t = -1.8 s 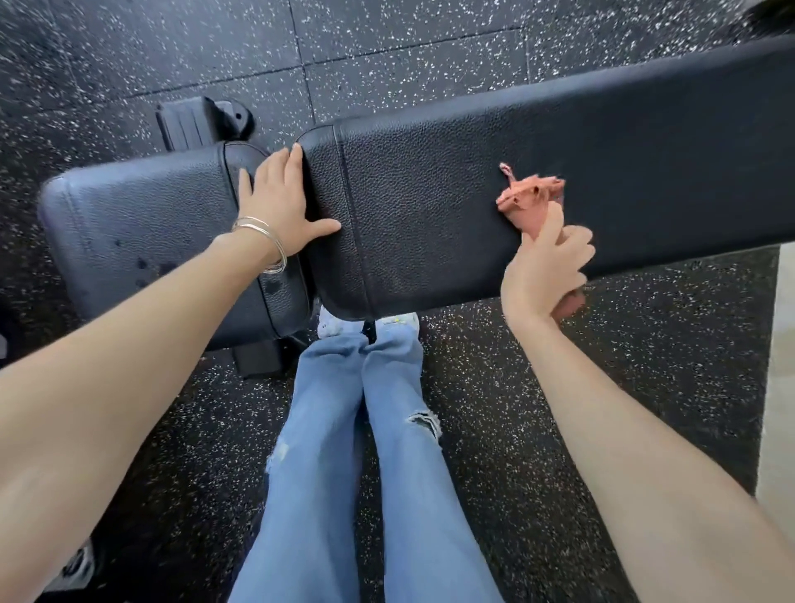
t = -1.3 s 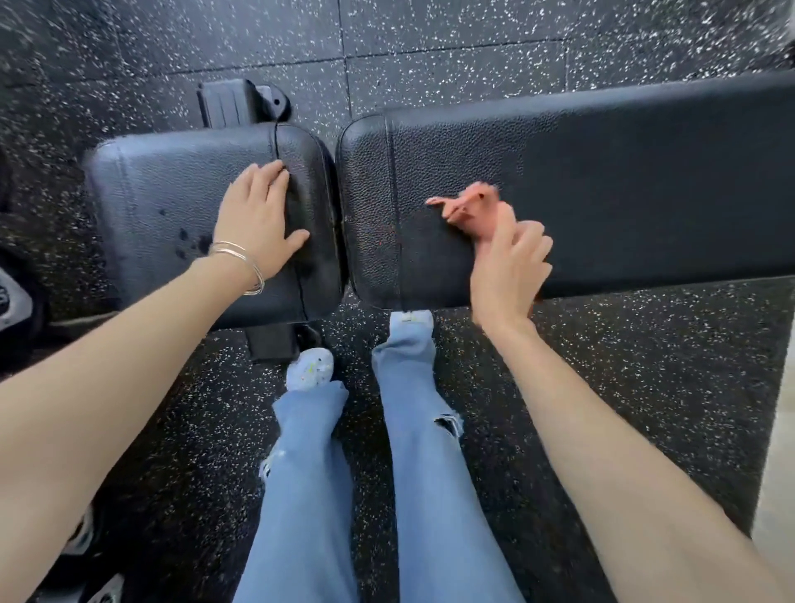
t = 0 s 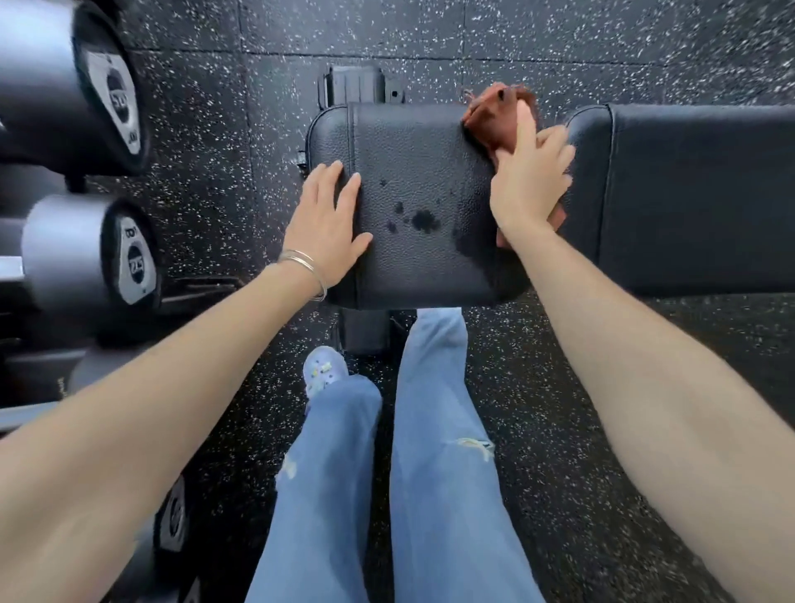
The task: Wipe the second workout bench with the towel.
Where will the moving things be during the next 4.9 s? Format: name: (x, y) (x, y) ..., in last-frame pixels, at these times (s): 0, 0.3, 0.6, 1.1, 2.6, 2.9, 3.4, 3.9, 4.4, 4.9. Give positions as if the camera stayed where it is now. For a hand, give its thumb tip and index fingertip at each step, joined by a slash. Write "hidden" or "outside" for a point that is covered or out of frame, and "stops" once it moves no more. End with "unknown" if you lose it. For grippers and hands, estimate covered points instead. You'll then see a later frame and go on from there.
reddish-brown towel: (509, 155) (507, 248) (503, 103) (486, 185) (362, 213) (341, 168) (344, 190) (516, 253) (434, 268) (401, 249)
left hand: (370, 227)/(348, 167) (370, 175)/(346, 121) (372, 159)/(347, 102) (360, 173)/(338, 109) (229, 206)/(230, 159) (229, 211)/(229, 164) (254, 192)/(253, 150) (330, 169)/(321, 112) (349, 164)/(323, 101) (347, 168)/(322, 107)
right hand: (502, 153)/(520, 108) (504, 260)/(508, 211) (493, 88)/(498, 61) (478, 192)/(477, 157) (369, 225)/(344, 192) (341, 185)/(318, 145) (348, 191)/(327, 155) (515, 270)/(513, 235) (448, 277)/(423, 245) (411, 258)/(400, 221)

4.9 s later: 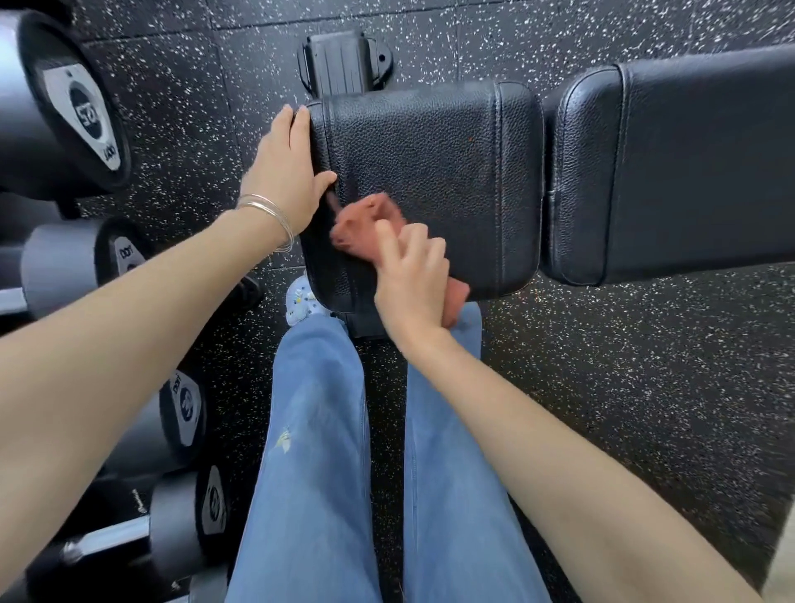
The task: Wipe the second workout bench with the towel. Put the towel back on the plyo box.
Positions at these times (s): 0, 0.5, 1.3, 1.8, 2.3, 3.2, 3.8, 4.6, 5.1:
reddish-brown towel: (395, 252) (473, 113) (446, 92) (378, 286) (383, 263) (500, 284) hidden hidden hidden
left hand: (330, 171)/(295, 105) (331, 175)/(299, 104) (310, 198)/(287, 130) (245, 201)/(242, 150) (268, 184)/(266, 140) (366, 222)/(359, 160) unknown
right hand: (405, 261)/(391, 222) (469, 119)/(479, 79) (425, 74)/(441, 18) (394, 298)/(359, 274) (394, 279)/(362, 252) (501, 294)/(479, 261) unknown

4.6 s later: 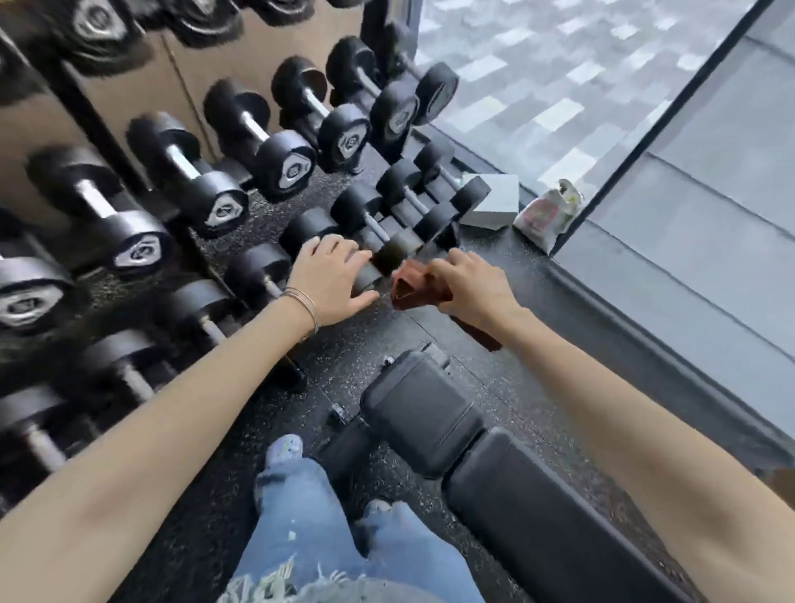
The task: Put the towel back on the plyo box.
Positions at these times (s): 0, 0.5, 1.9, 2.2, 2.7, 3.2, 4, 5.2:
reddish-brown towel: (437, 296) (255, 372) outside outside outside hidden hidden outside
left hand: (375, 291)/(364, 252) (162, 409)/(130, 359) outside outside unknown
right hand: (440, 304)/(434, 272) (256, 376)/(233, 340) outside outside unknown

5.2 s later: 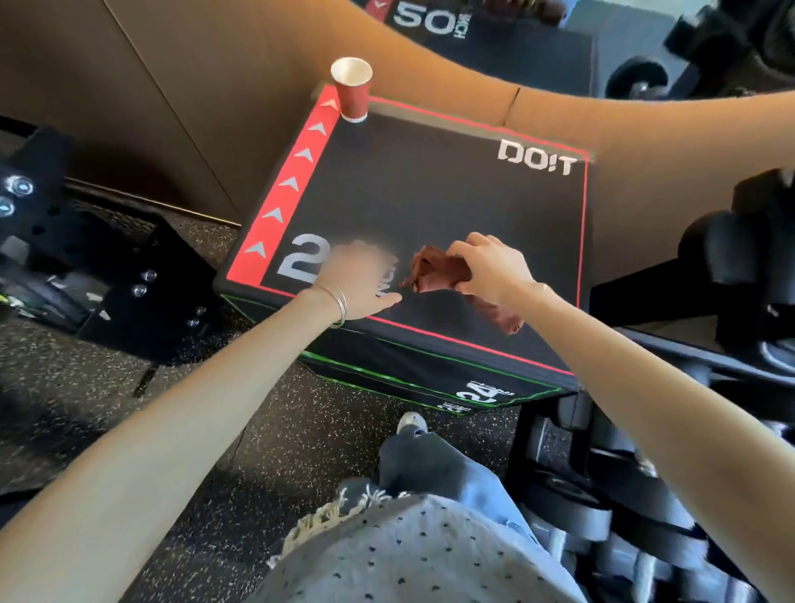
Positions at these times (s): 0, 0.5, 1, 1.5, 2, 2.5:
reddish-brown towel: (460, 283) (469, 280) (477, 289) (480, 267) (483, 248) (502, 221)
left hand: (398, 291)/(392, 254) (425, 256)/(422, 228) (457, 253)/(459, 243) (463, 226)/(459, 221) (458, 258)/(472, 235) (481, 232)/(495, 206)
right hand: (454, 282)/(449, 253) (458, 273)/(460, 258) (492, 271)/(509, 281) (506, 250)/(513, 249) (498, 271)/(500, 248) (517, 241)/(525, 217)

